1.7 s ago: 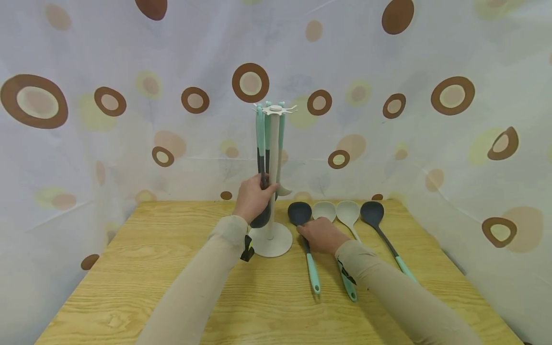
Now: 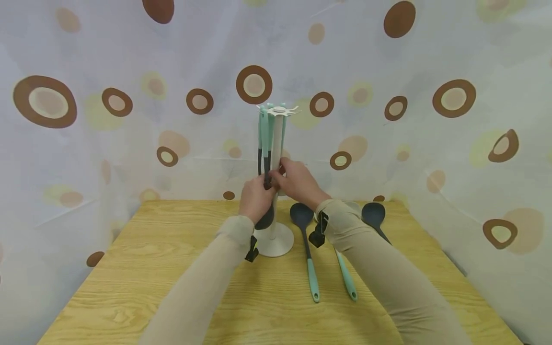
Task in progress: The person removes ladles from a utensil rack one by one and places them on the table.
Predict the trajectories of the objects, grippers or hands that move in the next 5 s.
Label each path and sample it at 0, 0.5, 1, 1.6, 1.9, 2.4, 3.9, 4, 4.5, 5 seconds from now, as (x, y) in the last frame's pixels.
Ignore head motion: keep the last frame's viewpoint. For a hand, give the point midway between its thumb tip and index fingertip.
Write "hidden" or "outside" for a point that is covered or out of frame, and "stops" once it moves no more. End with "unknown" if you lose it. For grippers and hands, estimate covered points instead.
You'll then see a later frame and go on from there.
dark ladle with mint handle: (267, 168) (266, 168) (264, 169) (260, 170) (257, 169) (233, 169) (184, 237) (183, 239) (183, 245) (181, 247)
left hand: (285, 185) (282, 188) (278, 187) (270, 186) (266, 184) (247, 184) (189, 236) stops
right hand: (282, 172) (281, 174) (278, 184) (278, 190) stops

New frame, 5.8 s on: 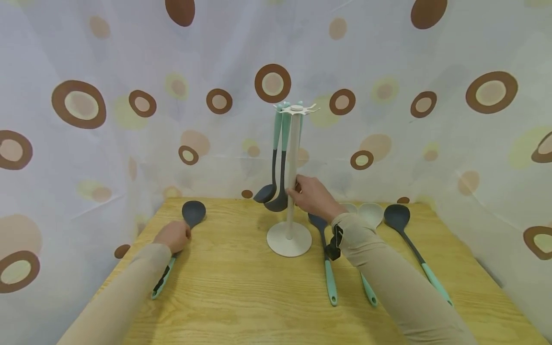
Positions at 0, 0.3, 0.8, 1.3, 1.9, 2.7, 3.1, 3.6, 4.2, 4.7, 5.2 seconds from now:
dark ladle with mint handle: (179, 247) (182, 245) (187, 236) stops
dark ladle with mint handle: (274, 159) (274, 159) (274, 159) (274, 159) (273, 160) (267, 161) (252, 169) (238, 210) (232, 236) (222, 247) (219, 250)
left hand: (199, 235) (200, 234) (205, 232) (252, 201) (282, 170) (279, 175) (266, 181) (251, 214) (239, 231) (231, 236) (230, 235)

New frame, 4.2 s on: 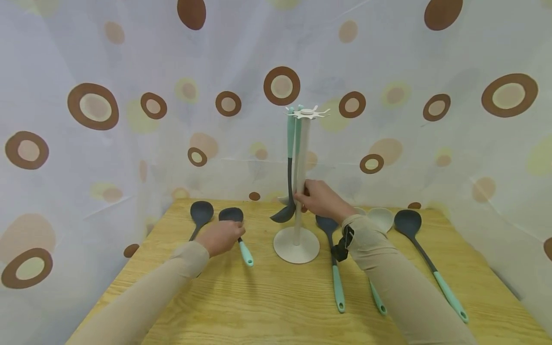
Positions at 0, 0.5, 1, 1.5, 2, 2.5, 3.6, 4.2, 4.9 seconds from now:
dark ladle with mint handle: (239, 238) (229, 249) (226, 251) (222, 252) (213, 252) (214, 251) (221, 247) stops
left hand: (246, 233) (238, 238) (237, 236) (235, 243) (228, 240) (228, 241) (259, 213) (300, 189) (292, 184)

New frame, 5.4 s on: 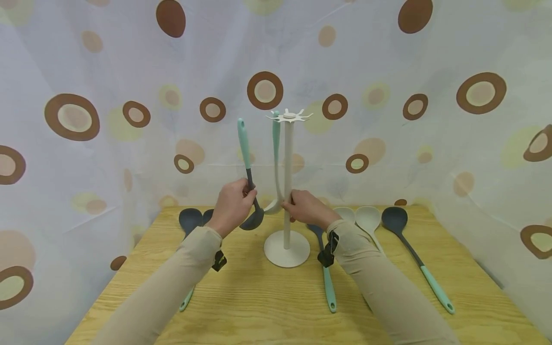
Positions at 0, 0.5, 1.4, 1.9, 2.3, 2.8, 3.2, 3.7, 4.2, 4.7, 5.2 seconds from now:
dark ladle with mint handle: (249, 176) (244, 204) (243, 246) (239, 257) (233, 260) stops
white ladle with mint handle: (276, 168) (276, 168) (276, 168) (276, 168) (276, 168) (276, 168) (276, 168) (276, 168) (282, 175) (274, 170) (267, 186)
left hand: (264, 191) (256, 212) (254, 239) (250, 244) (247, 244) (244, 244) (246, 243) (273, 195) (292, 178) (284, 172) (279, 190)

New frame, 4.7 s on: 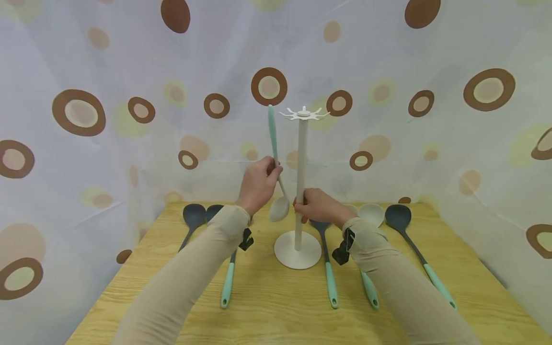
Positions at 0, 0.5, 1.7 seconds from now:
white ladle with mint handle: (277, 167) (271, 183) (274, 244)
left hand: (288, 169) (282, 187) (281, 241)

